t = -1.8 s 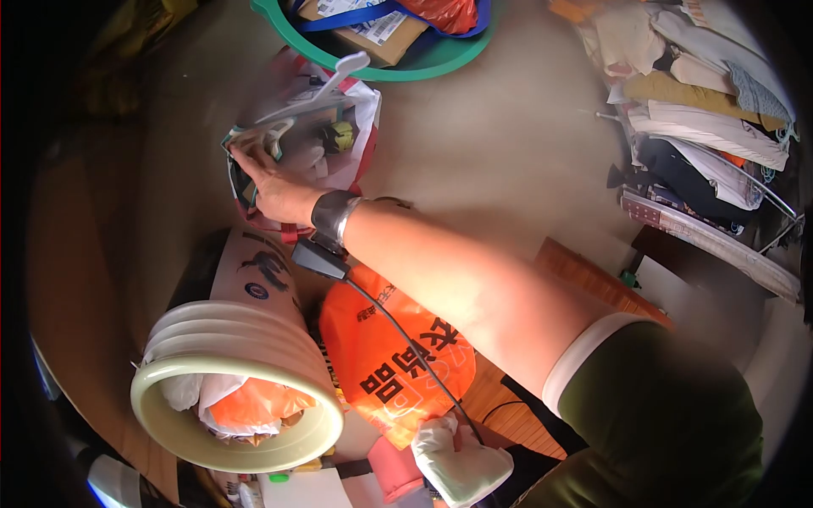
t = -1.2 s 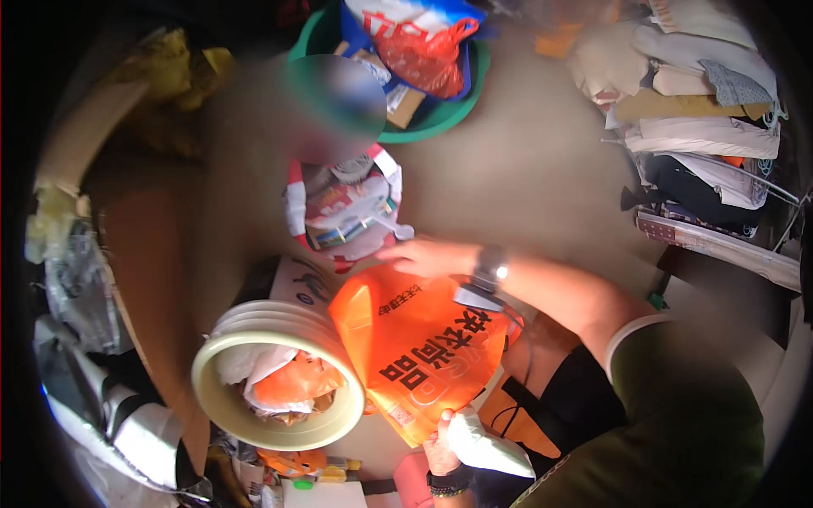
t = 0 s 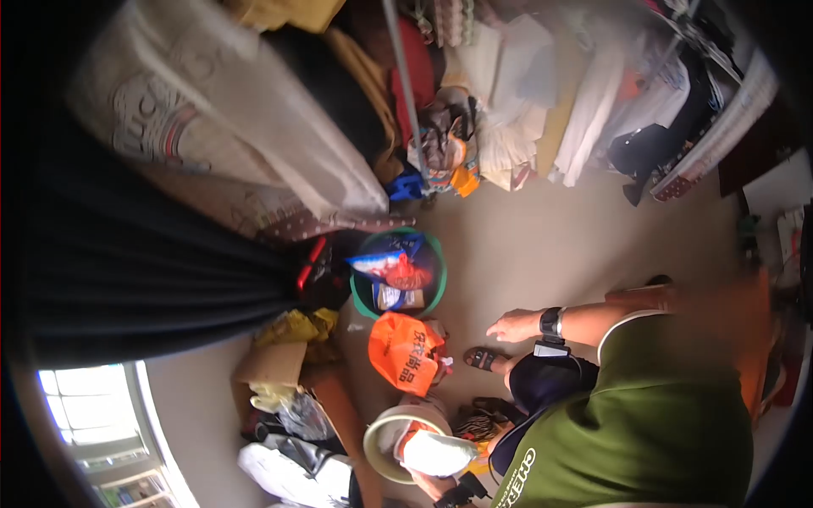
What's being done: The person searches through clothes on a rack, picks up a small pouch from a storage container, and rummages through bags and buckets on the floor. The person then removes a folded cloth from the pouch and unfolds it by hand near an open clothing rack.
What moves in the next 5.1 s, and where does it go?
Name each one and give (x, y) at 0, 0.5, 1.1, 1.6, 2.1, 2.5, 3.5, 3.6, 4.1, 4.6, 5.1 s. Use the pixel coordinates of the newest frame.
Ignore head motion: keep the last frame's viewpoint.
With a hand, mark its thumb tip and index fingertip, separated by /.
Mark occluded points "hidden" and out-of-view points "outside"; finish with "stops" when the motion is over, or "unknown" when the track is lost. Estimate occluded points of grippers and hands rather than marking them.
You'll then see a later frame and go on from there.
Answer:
translucent white pouch: (437, 453) (460, 458) (584, 364) (642, 265) (658, 192) (631, 145) (640, 111) (637, 106) (669, 91) (666, 86) (659, 87)
left hand: (444, 457)/(424, 447) (479, 471)/(451, 459) (561, 416)/(532, 399) (655, 269)/(628, 240) (671, 200)/(656, 178) (631, 143)/(614, 135) (642, 119)/(619, 111) (637, 114)/(614, 108) (658, 80)/(650, 80) (639, 69)/(639, 68) (656, 73)/(655, 77)
right hand: (499, 339)/(488, 334) (501, 430)/(467, 388) (591, 394)/(572, 374) (655, 284)/(632, 261) (663, 213)/(645, 188) (636, 149)/(624, 135) (652, 112)/(634, 90) (652, 104)/(640, 78) (679, 92)/(671, 88) (680, 89)/(674, 87) (664, 93)/(655, 83)

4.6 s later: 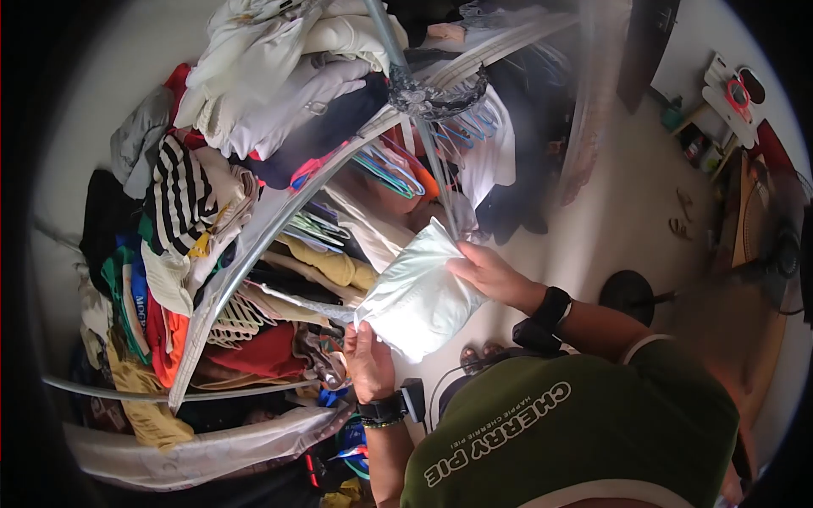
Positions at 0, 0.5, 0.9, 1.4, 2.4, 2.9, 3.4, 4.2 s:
translucent white pouch: (420, 293) (401, 331) (405, 322) (386, 323) (358, 357) (419, 375) (428, 367) (412, 369)
mint green cloth: hidden hidden (417, 330) (394, 321) (418, 279) (400, 315) (406, 305) (410, 287)
left hand: (367, 323)/(367, 318) (385, 314)/(392, 311) (370, 319)/(371, 324) (441, 320)/(433, 324) (313, 368)/(307, 362) (374, 335)/(389, 326) (397, 316)/(404, 321) (348, 327)/(362, 324)
right hand: (446, 269)/(442, 259) (412, 334)/(400, 310) (434, 292)/(421, 292) (430, 319)/(428, 307) (449, 269)/(434, 252) (421, 297)/(405, 282) (414, 334)/(409, 275) (463, 271)/(450, 258)

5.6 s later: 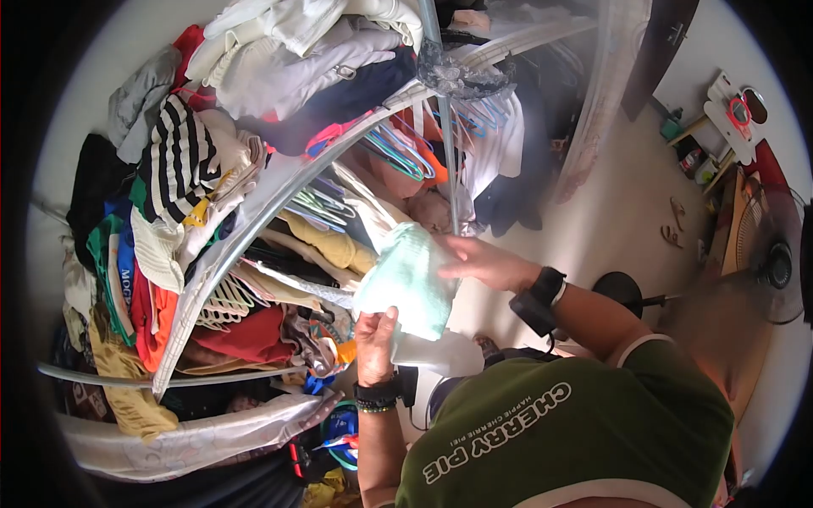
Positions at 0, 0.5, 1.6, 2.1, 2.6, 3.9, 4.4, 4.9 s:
translucent white pouch: (440, 353) (378, 320) (331, 371) (354, 350) (349, 357) (388, 312) (366, 303) (378, 287)
mint green cloth: (408, 282) (469, 252) (435, 302) (426, 328) (422, 347) (409, 297) (437, 274) (429, 331)
left hand: (393, 310)/(386, 292) (323, 319)/(299, 302) (280, 369)/(245, 361) (304, 364)/(275, 343) (298, 363)/(273, 343) (363, 331)/(363, 331) (352, 322)/(352, 321) (366, 320)/(365, 311)
right hand: (439, 275)/(429, 255) (492, 248)/(467, 243) (448, 296)/(424, 274) (410, 316)/(393, 315) (406, 333)/(395, 332) (406, 300)/(418, 286) (452, 260)/(436, 220) (430, 315)/(407, 292)

